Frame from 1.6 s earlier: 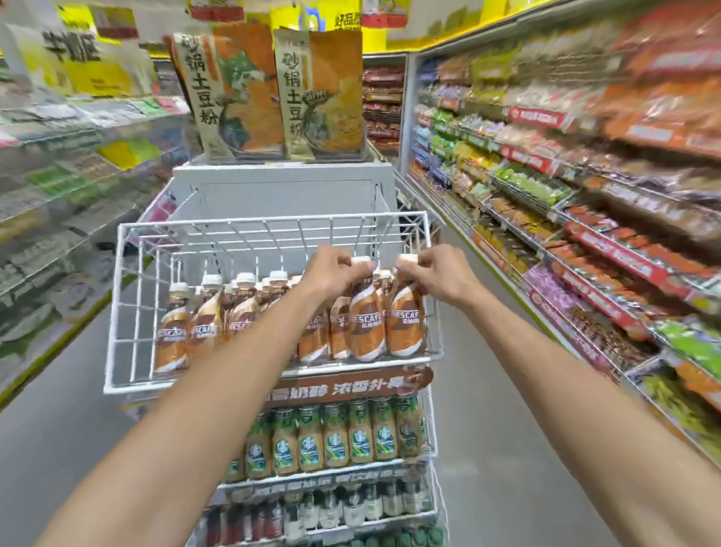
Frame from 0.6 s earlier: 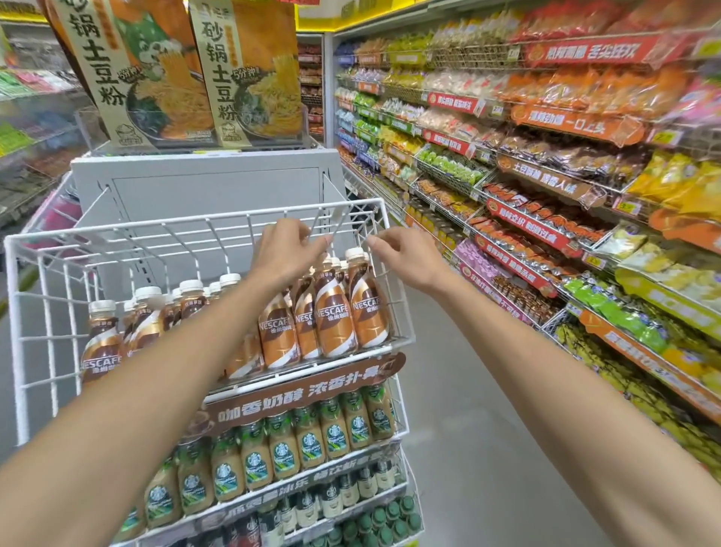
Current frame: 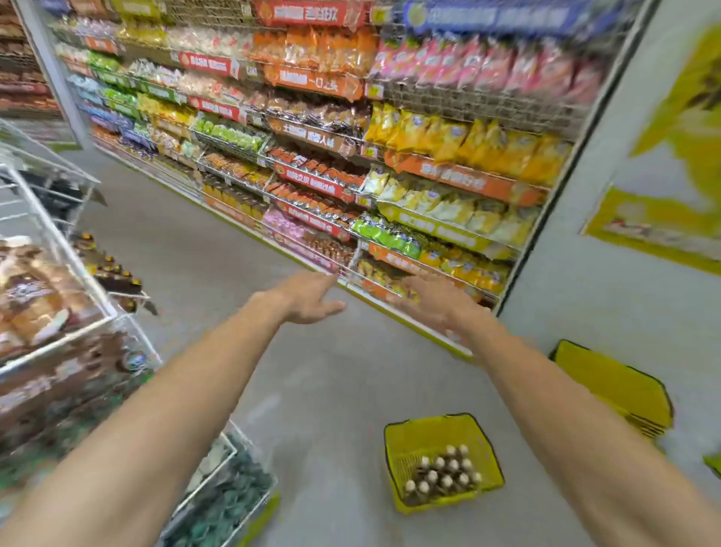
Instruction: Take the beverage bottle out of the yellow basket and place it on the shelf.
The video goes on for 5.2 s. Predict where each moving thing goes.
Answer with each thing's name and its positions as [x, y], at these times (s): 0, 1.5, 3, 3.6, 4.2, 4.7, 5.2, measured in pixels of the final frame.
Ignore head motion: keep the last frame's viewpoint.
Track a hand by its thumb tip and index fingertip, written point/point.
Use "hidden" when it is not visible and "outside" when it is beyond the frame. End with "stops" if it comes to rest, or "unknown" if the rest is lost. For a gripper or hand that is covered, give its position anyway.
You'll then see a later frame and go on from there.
brown Nescafe coffee bottle: hidden hidden [426, 428] [517, 343] hidden hidden outside
brown Nescafe coffee bottle: hidden hidden [431, 427] [434, 341] outside outside outside
left hand: [345, 302]/[334, 273] [446, 454]/[433, 460] [417, 423]/[412, 421] [413, 331]/[396, 328] outside outside outside
right hand: [392, 297]/[403, 280] [466, 438]/[468, 435] [432, 414]/[432, 414] [421, 313]/[415, 323] outside outside outside

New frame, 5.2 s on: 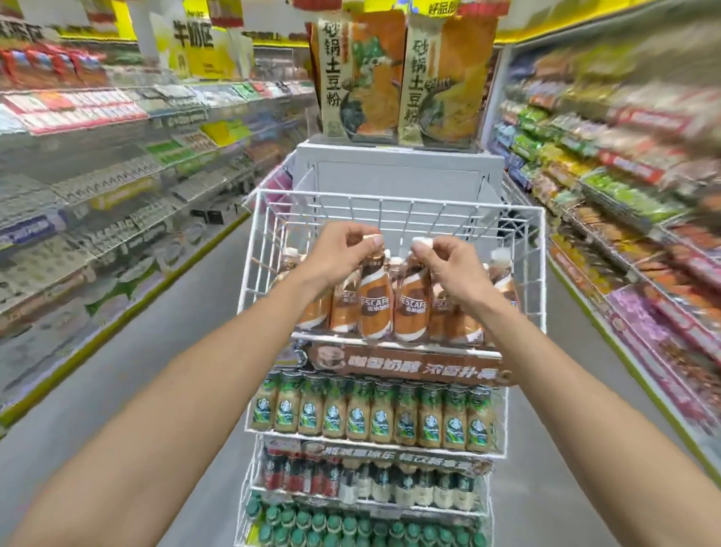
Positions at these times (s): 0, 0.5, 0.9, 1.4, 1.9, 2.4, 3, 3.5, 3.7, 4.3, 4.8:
brown Nescafe coffee bottle: [375, 295] [394, 292] [395, 293] [413, 298] stops
brown Nescafe coffee bottle: [413, 297] [429, 298] [430, 300] stops
left hand: [380, 241]/[378, 237] [404, 248]/[404, 247] [410, 251]/[404, 250] [417, 244]/[400, 239] [584, 358]/[582, 314] outside outside outside outside outside outside
right hand: [413, 240]/[413, 261] [422, 248]/[425, 251] [423, 252]/[426, 255] [431, 243]/[436, 242] [627, 364]/[651, 337] unknown

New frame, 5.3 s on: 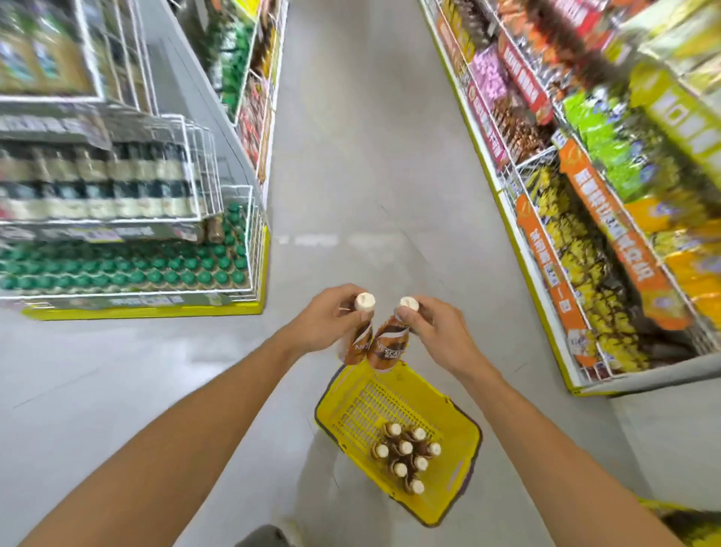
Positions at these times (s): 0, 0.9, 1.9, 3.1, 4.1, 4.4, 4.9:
brown Nescafe coffee bottle: [357, 333] hidden outside outside stops
brown Nescafe coffee bottle: [392, 337] hidden outside outside stops

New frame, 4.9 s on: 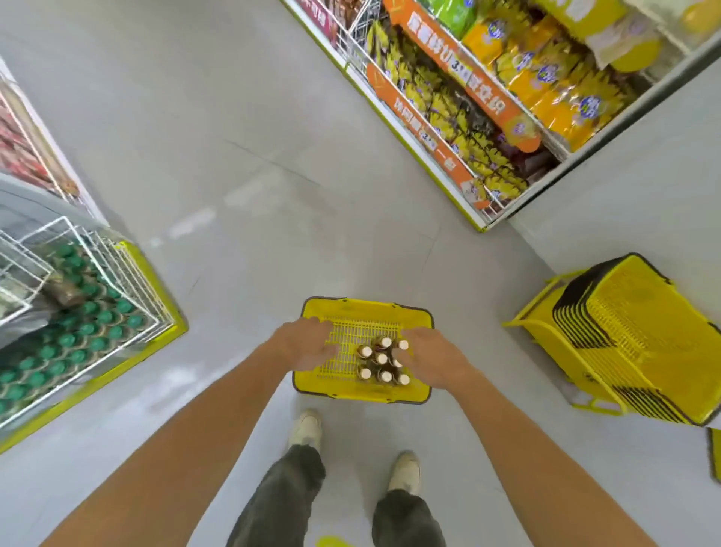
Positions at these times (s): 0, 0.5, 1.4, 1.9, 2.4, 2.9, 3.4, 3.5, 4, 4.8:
brown Nescafe coffee bottle: [365, 354] [365, 353] [271, 297] hidden hidden hidden hidden hidden hidden hidden
brown Nescafe coffee bottle: [384, 345] [383, 344] [325, 277] hidden hidden hidden hidden hidden hidden hidden
left hand: [336, 342]/[322, 333] [367, 355]/[361, 343] [282, 287]/[266, 270] unknown
right hand: [394, 349]/[405, 347] [383, 346]/[385, 334] [305, 243]/[340, 245] unknown

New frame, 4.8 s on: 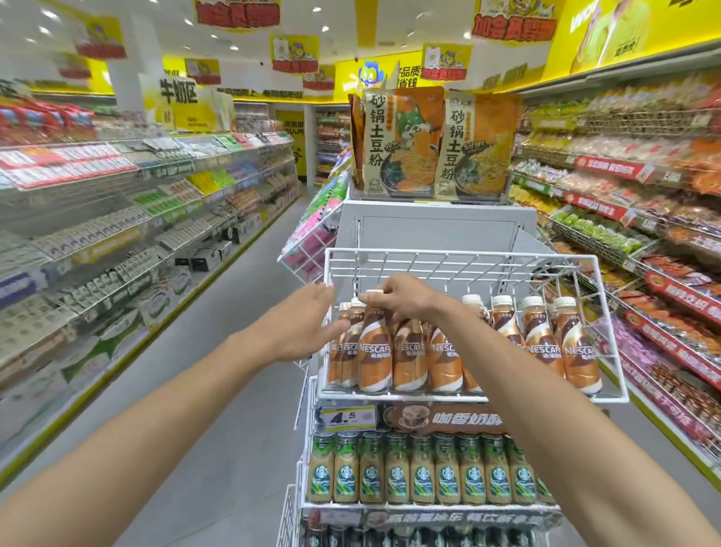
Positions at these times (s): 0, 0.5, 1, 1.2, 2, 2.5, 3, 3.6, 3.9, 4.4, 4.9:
left hand: [350, 322]/[326, 315] [357, 332]/[325, 334] [636, 401]/[574, 388] outside outside outside outside outside outside outside outside
right hand: [357, 296]/[386, 318] [368, 285]/[378, 281] [695, 420]/[697, 393] outside outside outside outside outside outside outside outside

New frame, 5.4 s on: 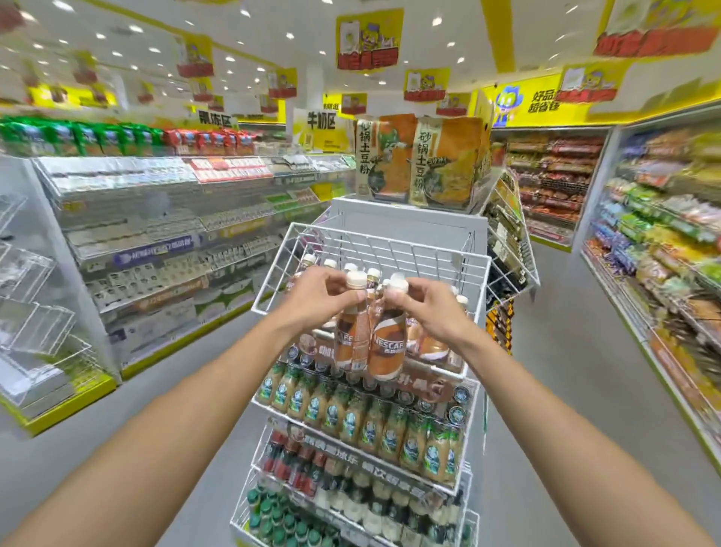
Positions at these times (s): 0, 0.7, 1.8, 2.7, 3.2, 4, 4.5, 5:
brown Nescafe coffee bottle: [353, 327] [413, 263] [431, 266] [441, 288] [443, 283] hidden hidden hidden
brown Nescafe coffee bottle: [389, 335] [434, 269] [451, 266] [456, 280] [454, 278] hidden hidden hidden
left hand: [365, 296]/[363, 292] [422, 233]/[418, 230] [434, 265]/[433, 254] [437, 285]/[437, 280] [441, 282]/[440, 275] [481, 279]/[472, 279] outside/[704, 509] outside
right hand: [387, 292]/[385, 298] [440, 235]/[440, 243] [442, 271]/[448, 261] [466, 287]/[460, 279] [465, 281]/[460, 271] [485, 284]/[503, 283] outside unknown

